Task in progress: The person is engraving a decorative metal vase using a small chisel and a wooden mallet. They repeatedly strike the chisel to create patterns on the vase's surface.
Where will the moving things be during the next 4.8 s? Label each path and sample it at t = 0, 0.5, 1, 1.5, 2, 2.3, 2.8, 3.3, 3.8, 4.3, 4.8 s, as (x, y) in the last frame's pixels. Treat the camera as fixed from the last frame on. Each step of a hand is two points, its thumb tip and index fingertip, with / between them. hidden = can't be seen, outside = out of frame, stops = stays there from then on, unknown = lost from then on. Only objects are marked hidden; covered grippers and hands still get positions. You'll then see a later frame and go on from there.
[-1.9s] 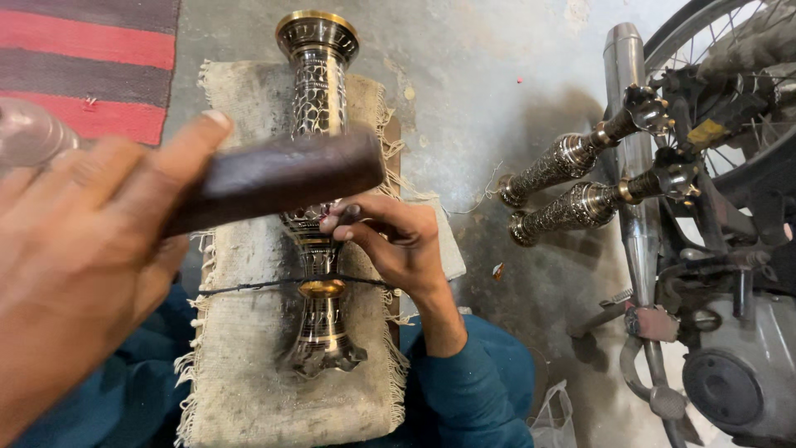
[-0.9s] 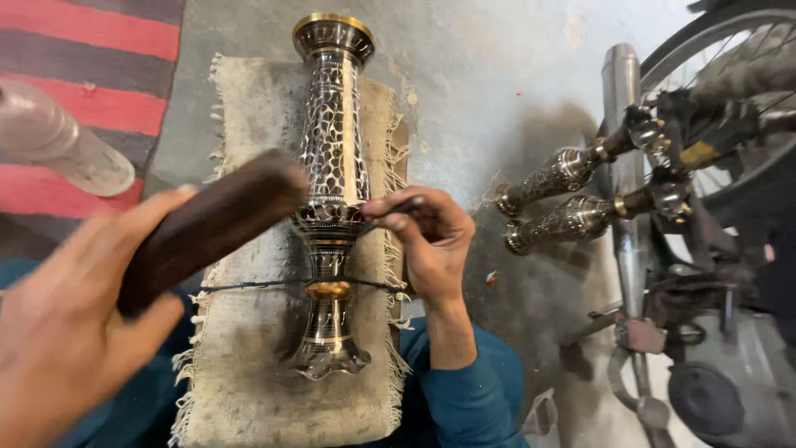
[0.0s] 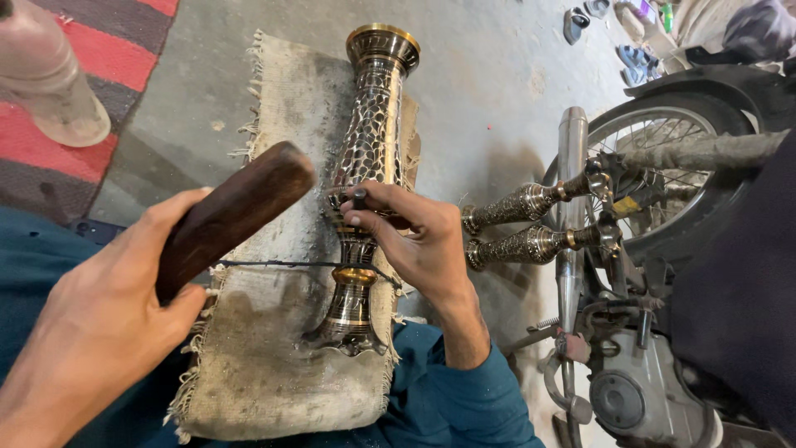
dark wooden mallet stick: (180, 261) (187, 224) (153, 262) (139, 272) (139, 272) (145, 276) (194, 249) (191, 233) (186, 226) (184, 223) (178, 211)
small metal chisel: (357, 199) (355, 201) (453, 206) (443, 234) (353, 200) (345, 197) (351, 197) (351, 200) (354, 199) (358, 206) (355, 211)
left hand: (203, 282)/(193, 181) (213, 247)/(200, 130) (185, 290)/(213, 204) (382, 367)/(387, 358) (260, 283)/(254, 258) (170, 298)/(158, 250) (215, 280)/(206, 181) (216, 253)/(218, 147) (209, 252)/(229, 154) (195, 247)/(238, 153) (187, 230)/(248, 143)
right hand: (357, 214)/(353, 188) (353, 217)/(351, 185) (462, 198)/(464, 185) (444, 231)/(453, 209) (356, 219)/(348, 188) (350, 215)/(346, 185) (357, 211)/(349, 183) (352, 217)/(347, 188) (358, 216)/(355, 185) stops

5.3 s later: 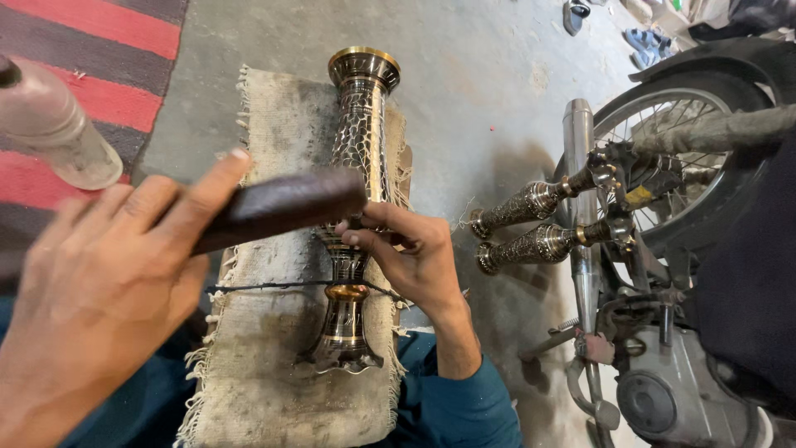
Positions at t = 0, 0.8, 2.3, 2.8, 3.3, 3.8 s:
dark wooden mallet stick: (180, 233) (181, 226) (166, 203) (202, 196) (209, 181) (234, 173)
left hand: (200, 259)/(234, 154) (186, 239)/(252, 162) (167, 218)/(266, 150) (201, 224)/(280, 148) (202, 213)/(290, 142) (228, 200)/(308, 134)
right hand: (349, 234)/(346, 210) (349, 237)/(349, 213) (349, 237)/(351, 216) (354, 239)/(355, 222) stops

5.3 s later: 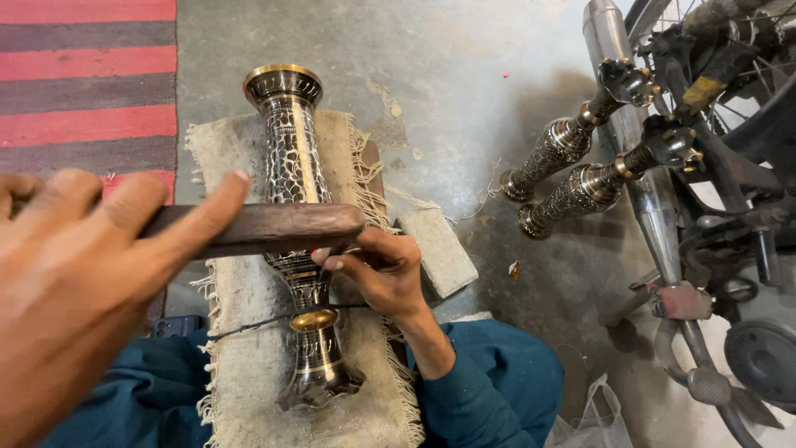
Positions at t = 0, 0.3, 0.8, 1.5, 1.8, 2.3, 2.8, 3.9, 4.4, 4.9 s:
dark wooden mallet stick: (149, 234) (130, 242) (224, 418) (250, 413) (268, 410) (235, 424) (241, 385) (193, 308) (163, 303) (175, 303)
small metal chisel: (336, 251) (344, 249) (403, 286) (377, 306) (363, 255) (327, 261) (333, 261) (330, 272) (324, 265) (323, 268)
left hand: (169, 250)/(234, 167) (146, 273)/(203, 187) (210, 425)/(207, 373) (347, 332)/(322, 308) (282, 361)/(263, 328) (265, 427)/(256, 385) (262, 405)/(255, 333) (220, 329)/(234, 246) (210, 324)/(202, 235) (215, 328)/(207, 235)
right hand: (332, 260)/(327, 245) (349, 248)/(348, 226) (402, 285)/(401, 268) (382, 320)/(374, 302) (363, 275)/(358, 250) (331, 280)/(321, 248) (338, 279)/(327, 249) (336, 284)/(324, 251) (334, 282)/(321, 253) (328, 288)/(319, 253)

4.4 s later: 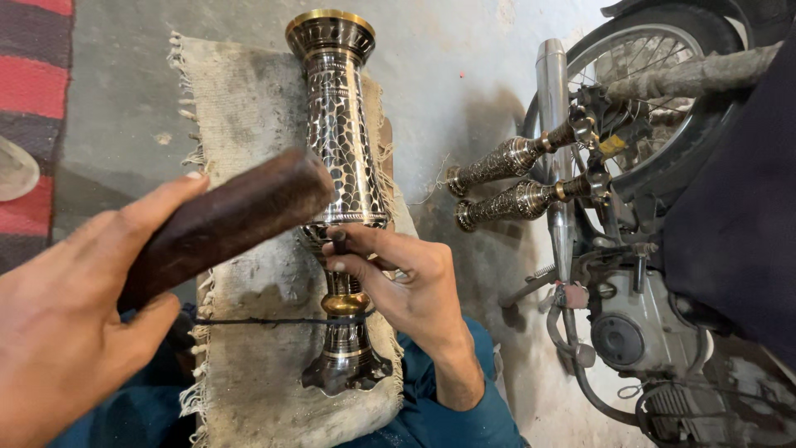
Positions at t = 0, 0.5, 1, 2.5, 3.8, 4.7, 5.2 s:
dark wooden mallet stick: (149, 268) (158, 268) (165, 271) (162, 258) (158, 248) (50, 308) (97, 333)
small metal chisel: (336, 240) (336, 244) (336, 244) (335, 254) (328, 253) (385, 255) (389, 251)
left hand: (173, 292)/(190, 182) (176, 297)/(186, 181) (168, 304)/(202, 195) (126, 291)/(198, 190) (110, 276)/(193, 176) (63, 339)/(62, 223) (384, 369)/(396, 335)
right hand: (343, 259)/(336, 227) (337, 265)/(336, 228) (340, 263)/(340, 228) (334, 270)/(338, 233) (331, 275)/(333, 244) (385, 257)/(385, 236) (390, 250)/(394, 231)

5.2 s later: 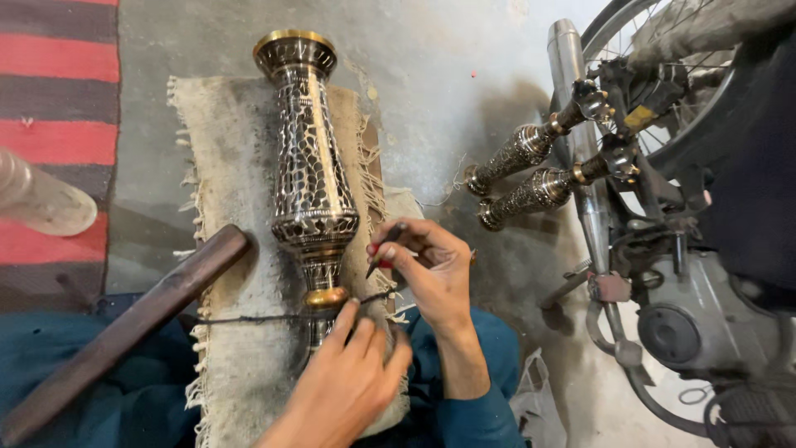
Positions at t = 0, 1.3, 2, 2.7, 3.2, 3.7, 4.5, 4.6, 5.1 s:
dark wooden mallet stick: (122, 333) (184, 341) (179, 322) (168, 304) (151, 300) (131, 306) (153, 295) (135, 294) (136, 297)
small metal chisel: (384, 249) (302, 235) stops
left hand: (389, 367)/(398, 332) (218, 363)/(190, 310) (205, 346)/(187, 272) (201, 329)/(198, 232) (194, 321)/(170, 216) (194, 313)/(167, 209) (180, 320)/(191, 217) (177, 307)/(155, 211) (181, 307)/(169, 204)
right hand: (385, 248)/(388, 229) (305, 255)/(302, 220) (307, 252)/(302, 219) (311, 255)/(303, 227) (309, 256)/(302, 225) (308, 259)/(303, 224) (307, 260)/(305, 233) stops

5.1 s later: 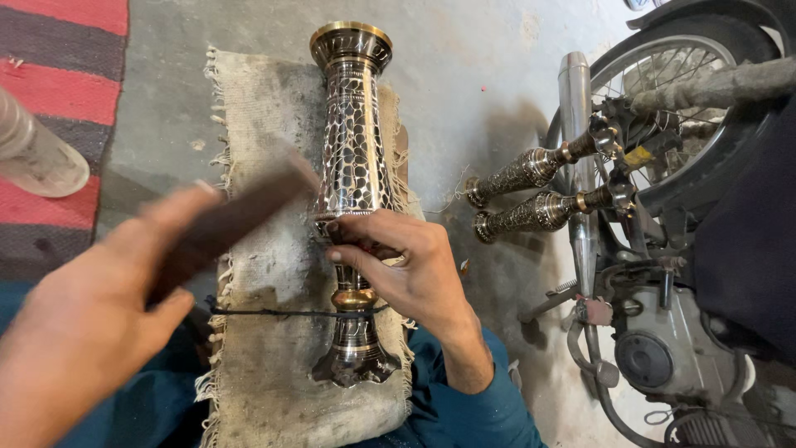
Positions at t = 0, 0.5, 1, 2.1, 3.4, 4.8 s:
dark wooden mallet stick: (168, 274) (168, 263) (163, 256) (154, 255) (116, 226) (114, 303)
small metal chisel: (332, 231) (337, 234) (341, 235) (340, 233) (334, 237) (400, 255)
left hand: (196, 287)/(202, 180) (174, 294)/(213, 191) (174, 287)/(213, 191) (158, 284)/(209, 176) (113, 269)/(188, 160) (151, 310)/(160, 218)
right hand: (334, 254)/(332, 226) (339, 253)/(341, 222) (341, 252)/(339, 227) (343, 253)/(344, 225) (334, 257)/(333, 226) (406, 256)/(405, 236)

